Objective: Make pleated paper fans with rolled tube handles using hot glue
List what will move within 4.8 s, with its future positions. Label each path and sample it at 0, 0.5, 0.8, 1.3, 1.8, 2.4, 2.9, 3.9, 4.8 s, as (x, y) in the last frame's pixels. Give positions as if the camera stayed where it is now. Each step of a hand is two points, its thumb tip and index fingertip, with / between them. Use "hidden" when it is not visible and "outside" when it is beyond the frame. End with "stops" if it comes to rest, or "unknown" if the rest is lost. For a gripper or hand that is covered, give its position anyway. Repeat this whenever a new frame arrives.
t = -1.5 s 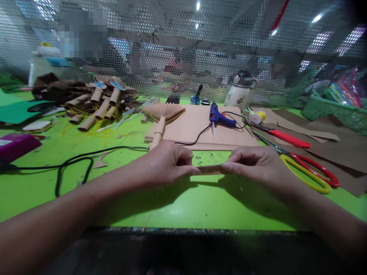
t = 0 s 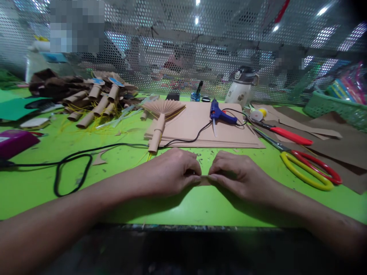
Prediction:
left hand: (202, 179)/(199, 185) (200, 178)/(198, 182) (198, 178)/(192, 186) (186, 177)/(186, 186) (177, 176)/(185, 186) (174, 181)/(200, 188) (191, 171)/(189, 179) (207, 176)/(204, 183) (200, 179)/(187, 185)
right hand: (211, 176)/(213, 182) (206, 178)/(207, 182) (206, 178)/(208, 187) (215, 179)/(215, 188) (223, 182)/(222, 189) (227, 184)/(221, 189) (222, 177)/(216, 183) (217, 175)/(214, 178) (217, 181)/(219, 189)

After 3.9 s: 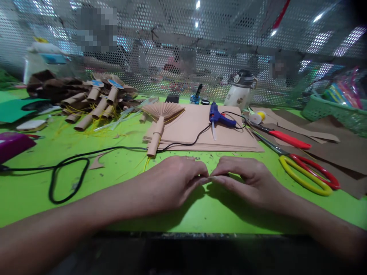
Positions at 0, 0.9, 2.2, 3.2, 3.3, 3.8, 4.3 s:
pleated brown paper strip: (208, 179) (208, 185) (211, 180) (205, 186) stops
left hand: (207, 181)/(205, 188) (200, 184)/(188, 190) (211, 183)/(203, 190) (202, 185)/(197, 193) (202, 184)/(196, 192) (198, 185)/(194, 193) (191, 186)/(196, 194)
right hand: (218, 181)/(214, 183) (218, 186)/(220, 194) (221, 179)/(215, 181) (210, 184)/(209, 191) (211, 184)/(210, 191) (215, 186)/(216, 194) (217, 190)/(213, 193)

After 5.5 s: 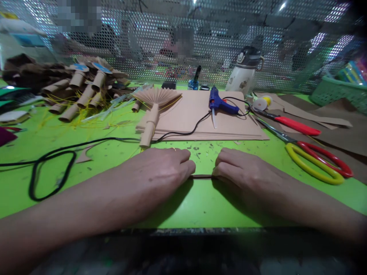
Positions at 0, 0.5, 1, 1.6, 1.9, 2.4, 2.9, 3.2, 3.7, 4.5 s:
pleated brown paper strip: (202, 176) (203, 176) (202, 177) (202, 176) (200, 173) (204, 173) (207, 171) (210, 168) (210, 154) (209, 128)
left hand: (177, 172)/(184, 182) (165, 176)/(184, 184) (179, 190)/(181, 202) (176, 188)/(181, 195) (186, 170)/(180, 177) (202, 181)/(202, 176) (199, 174)/(191, 181) (198, 172)/(187, 180) (179, 159)/(189, 167) (185, 131)/(180, 144)
right hand: (225, 178)/(223, 186) (223, 184)/(225, 189) (225, 192)/(224, 196) (226, 187)/(224, 192) (214, 180)/(211, 177) (214, 174)/(216, 177) (215, 175)/(215, 178) (223, 170)/(223, 176) (231, 156)/(229, 162) (235, 135)/(238, 145)

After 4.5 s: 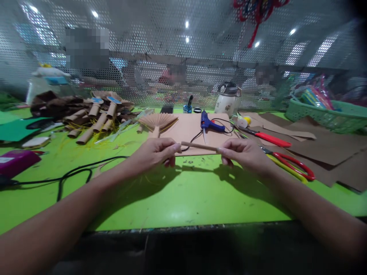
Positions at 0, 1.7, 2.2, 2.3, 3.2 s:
left hand: (182, 149)/(178, 159) (191, 187)/(175, 193) (191, 197)/(174, 205) (193, 211)/(178, 215) (184, 212)/(180, 216)

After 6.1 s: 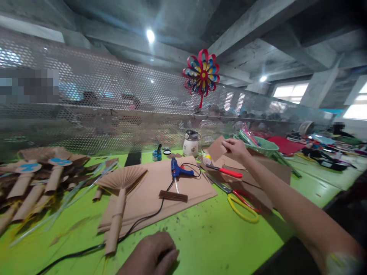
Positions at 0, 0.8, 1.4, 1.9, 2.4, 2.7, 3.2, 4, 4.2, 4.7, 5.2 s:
small cut brown paper sheet: (217, 149) (179, 232) (178, 245) (182, 253) (183, 268) (183, 266) (183, 273) (183, 270) (181, 268) (181, 272) (182, 269)
left hand: (178, 250)/(173, 266) (170, 220)/(173, 222) (174, 227)/(179, 218) (173, 227)/(175, 230) (181, 237)/(179, 255) (181, 236)/(174, 258) (180, 240)/(173, 264) (180, 240)/(176, 260) (178, 237)/(176, 255) (183, 237)/(180, 252) (182, 238)/(178, 253)
right hand: (219, 142)/(219, 144) (185, 200)/(194, 211) (187, 222)/(185, 216) (190, 223)/(188, 219) (190, 231)/(186, 230) (196, 227)/(187, 224) (183, 238)/(185, 246) (180, 240)/(185, 241) (181, 235)/(183, 236) (179, 235)/(182, 237) (187, 236)/(182, 230)

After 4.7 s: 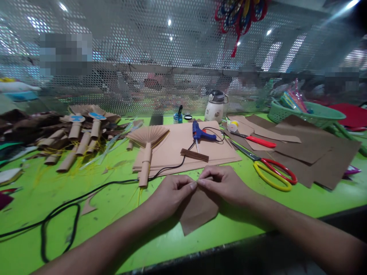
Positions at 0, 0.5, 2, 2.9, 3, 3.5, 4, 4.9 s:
small cut brown paper sheet: (199, 209) (200, 207) (199, 205) (211, 190) (210, 186) (202, 198) (203, 173) (196, 191)
left hand: (202, 185)/(198, 196) (201, 185)/(196, 196) (198, 182)/(195, 194) (200, 184)/(197, 198) (198, 181)/(194, 194) (198, 180)/(192, 188) (186, 181)/(195, 179) (191, 205)/(191, 214)
right hand: (198, 183)/(200, 186) (206, 185)/(201, 180) (206, 168)/(213, 178) (210, 163)/(215, 169) (212, 160)/(216, 166) (204, 171)/(210, 177) (223, 174)/(217, 176) (211, 199)/(212, 205)

